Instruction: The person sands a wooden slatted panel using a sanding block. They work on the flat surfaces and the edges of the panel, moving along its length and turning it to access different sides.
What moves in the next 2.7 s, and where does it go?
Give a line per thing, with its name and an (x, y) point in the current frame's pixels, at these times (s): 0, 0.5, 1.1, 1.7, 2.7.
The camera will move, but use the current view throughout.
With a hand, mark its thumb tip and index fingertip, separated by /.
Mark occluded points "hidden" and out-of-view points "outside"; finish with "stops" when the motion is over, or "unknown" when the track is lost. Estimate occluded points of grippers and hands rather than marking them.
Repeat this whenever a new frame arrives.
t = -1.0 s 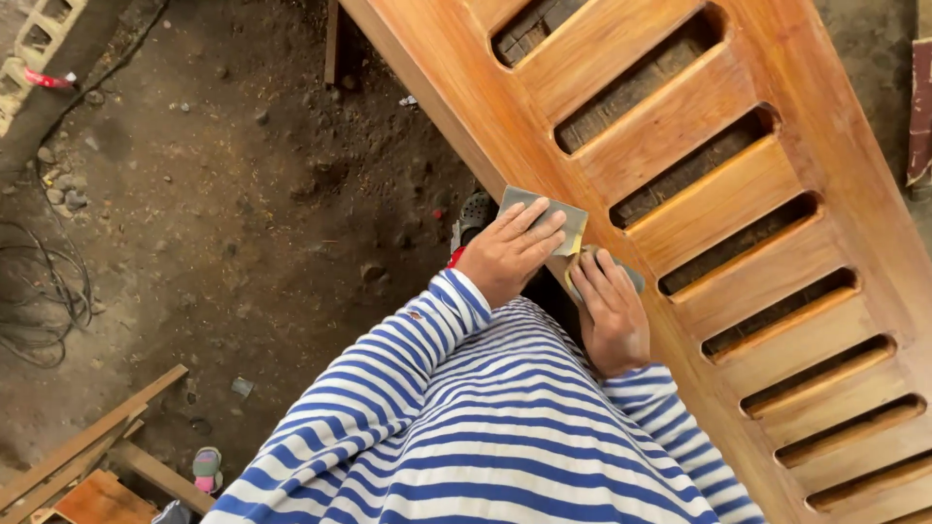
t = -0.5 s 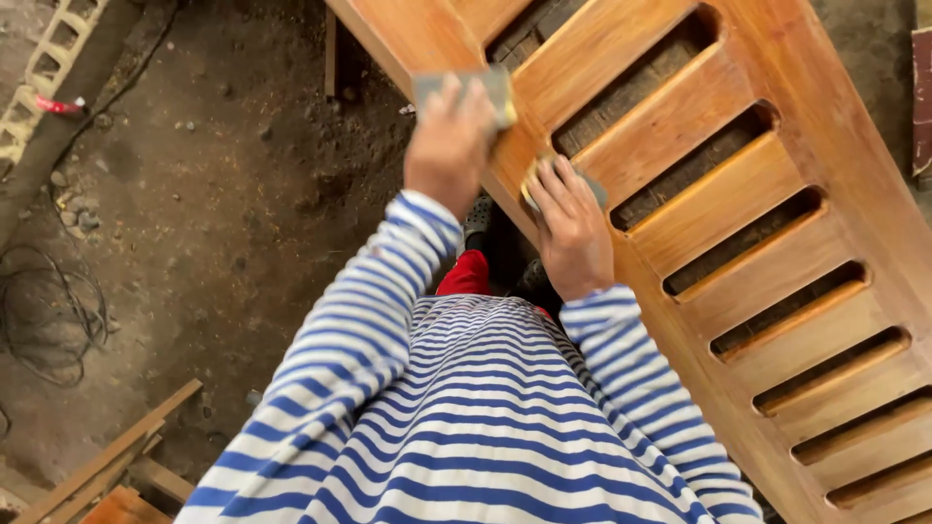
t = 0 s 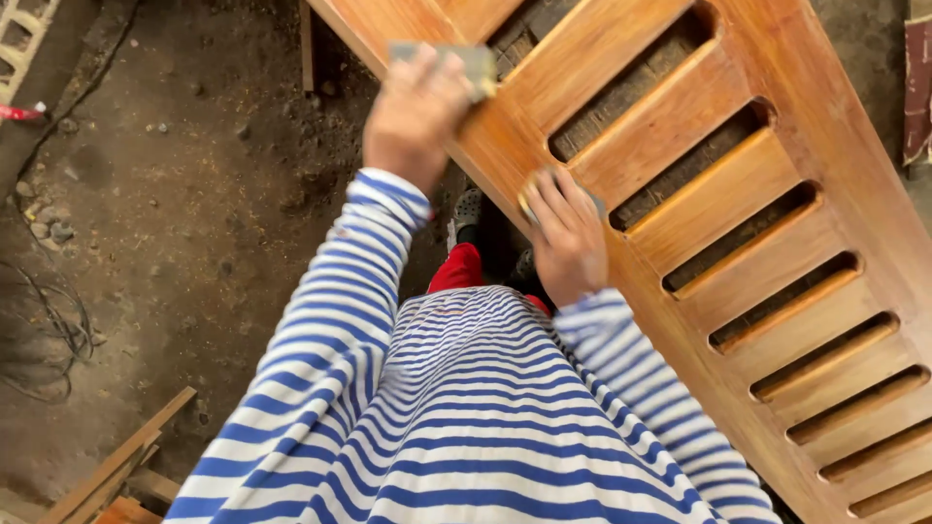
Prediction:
gray and yellow sanding block: (443, 73) (545, 241) (398, 45) outside (571, 245)
gray and yellow sanding block: (562, 205) (611, 287) (524, 139) (507, 143) (642, 312)
left hand: (454, 103)/(479, 88) (543, 266)/(565, 250) (427, 84)/(432, 55) (386, 10)/outside (567, 278)/(583, 262)
right hand: (540, 215)/(529, 190) (585, 299)/(580, 273) (492, 159)/(485, 130) (493, 161)/(467, 136) (612, 324)/(614, 303)

